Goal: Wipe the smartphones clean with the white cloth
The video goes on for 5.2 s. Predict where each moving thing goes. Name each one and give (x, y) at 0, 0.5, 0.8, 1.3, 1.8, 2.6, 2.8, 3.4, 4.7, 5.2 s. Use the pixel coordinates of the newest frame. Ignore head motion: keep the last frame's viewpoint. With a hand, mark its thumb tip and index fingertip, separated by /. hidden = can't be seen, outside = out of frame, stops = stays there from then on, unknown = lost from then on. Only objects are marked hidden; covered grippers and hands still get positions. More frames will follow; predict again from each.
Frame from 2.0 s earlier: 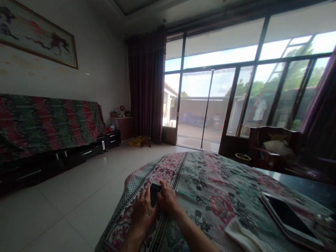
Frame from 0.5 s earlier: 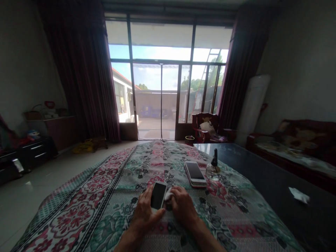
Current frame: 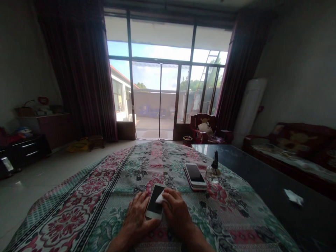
white cloth: (161, 198) (160, 201) (160, 200) (159, 201) (158, 205) (158, 205) (157, 193) (154, 202) (158, 204) (158, 205)
left hand: (154, 220)/(152, 197) (155, 217)/(152, 196) (154, 218)/(152, 195) (154, 214)/(155, 194) (155, 213)/(154, 193) (156, 213)/(157, 197) (153, 213)/(156, 197) (154, 214)/(157, 199) (154, 213)/(156, 194) (154, 213)/(156, 190)
right hand: (166, 201)/(161, 197) (165, 206)/(157, 206) (165, 204)/(157, 203) (163, 206)/(157, 207) (163, 208)/(158, 210) (161, 213)/(155, 216) (161, 199)/(155, 201) (159, 208)/(152, 209) (165, 211)/(157, 213) (165, 213)/(158, 215)

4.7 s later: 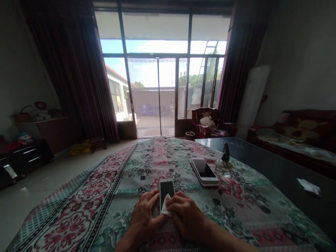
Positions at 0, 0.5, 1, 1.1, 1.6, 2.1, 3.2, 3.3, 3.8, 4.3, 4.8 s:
white cloth: (166, 205) (166, 207) (166, 206) (165, 205) (165, 180) (161, 206) (161, 182) (161, 181) (159, 206) (165, 184) (172, 182)
left hand: (162, 215)/(163, 194) (162, 215)/(163, 189) (159, 216)/(163, 190) (158, 216)/(162, 190) (161, 219)/(163, 190) (161, 220)/(162, 191) (161, 218)/(160, 190) (161, 218)/(159, 189) (159, 217)/(159, 190) (160, 212)/(161, 192) (158, 212)/(160, 194)
right hand: (174, 213)/(165, 217) (174, 215)/(167, 218) (173, 212)/(165, 215) (174, 212)/(165, 214) (170, 183)/(165, 185) (168, 210)/(165, 213) (164, 185)/(161, 188) (165, 183)/(161, 185) (165, 204)/(160, 207) (169, 188)/(165, 191) (177, 187)/(174, 189)

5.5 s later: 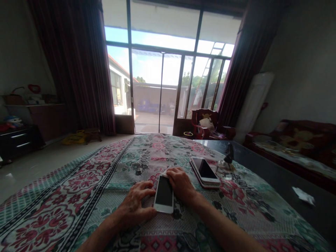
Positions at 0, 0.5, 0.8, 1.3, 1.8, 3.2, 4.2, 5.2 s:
white cloth: (165, 173) (157, 204) (158, 178) (155, 204) (166, 178) (162, 179) (169, 196) (165, 208)
left hand: (152, 211)/(157, 194) (151, 211)/(155, 190) (151, 211)/(156, 190) (152, 210)/(155, 190) (152, 211)/(157, 190) (151, 210)/(157, 187) (155, 210)/(157, 190) (151, 210)/(155, 192)
right hand: (169, 177)/(165, 179) (165, 204)/(157, 206) (163, 183)/(157, 182) (163, 208)/(154, 210) (172, 184)/(164, 182) (167, 184)/(159, 182) (174, 208)/(167, 193) (176, 229)/(162, 208)

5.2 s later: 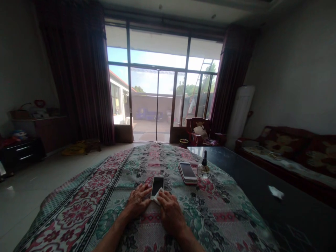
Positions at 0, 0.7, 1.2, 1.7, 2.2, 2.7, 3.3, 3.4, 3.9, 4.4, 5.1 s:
white cloth: (157, 197) (151, 195) (158, 187) (157, 176) (157, 195) (153, 177) (151, 191) (152, 191) (160, 188) (158, 176) (160, 190)
right hand: (164, 209)/(155, 197) (156, 204)/(148, 196) (163, 195)/(156, 187) (161, 179)/(155, 176) (164, 202)/(155, 196) (157, 180)/(152, 176) (157, 198)/(147, 192) (157, 201)/(147, 195) (165, 196)/(159, 187) (163, 179)/(157, 174) (166, 199)/(159, 191)

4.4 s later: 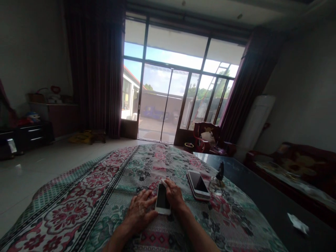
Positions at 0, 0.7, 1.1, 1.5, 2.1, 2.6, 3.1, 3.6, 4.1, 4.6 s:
white cloth: (164, 183) (166, 201) (159, 208) (160, 207) (164, 209) (160, 203) (164, 186) (169, 195) (163, 186) (166, 189)
left hand: (155, 213)/(158, 197) (155, 212)/(157, 197) (151, 213)/(156, 198) (150, 213)/(157, 198) (157, 216)/(153, 194) (150, 207)/(151, 191) (148, 208)/(151, 190) (149, 207)/(151, 189) (147, 209)/(153, 191) (146, 200)/(149, 192)
right hand: (169, 187)/(162, 180) (172, 215)/(164, 202) (168, 225)/(157, 210) (168, 221)/(157, 209) (172, 222)/(162, 210) (164, 217)/(157, 207) (169, 192)/(162, 185) (176, 204)/(167, 192) (168, 189)/(160, 184) (173, 196)/(165, 188)

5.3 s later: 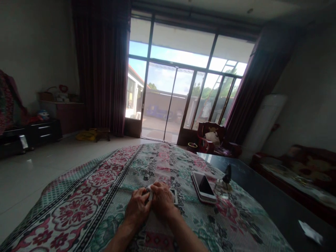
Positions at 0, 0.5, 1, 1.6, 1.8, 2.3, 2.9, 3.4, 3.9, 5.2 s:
white smartphone: (164, 196) (164, 197) (163, 197) (162, 196) (162, 196) (166, 197) (162, 195) (163, 196) (165, 197) (163, 203)
white cloth: (150, 188) (174, 191) (153, 187) (164, 194) (156, 189) (152, 193) (170, 194) (172, 187) (177, 202) (173, 201)
left hand: (151, 199)/(154, 197) (151, 200)/(153, 197) (152, 199)/(153, 198) (150, 200)/(153, 196) (149, 200)/(153, 197) (147, 199)/(150, 191) (148, 199)/(151, 192) (151, 200)/(152, 193) (152, 200)/(153, 194) (160, 214)/(157, 195)
right hand: (155, 191)/(150, 193) (180, 197)/(172, 191) (157, 193)/(151, 190) (171, 203)/(162, 194) (162, 195)/(155, 188) (156, 204)/(147, 197) (176, 203)/(167, 194) (176, 196)/(169, 187) (185, 221)/(176, 201) (180, 210)/(171, 201)

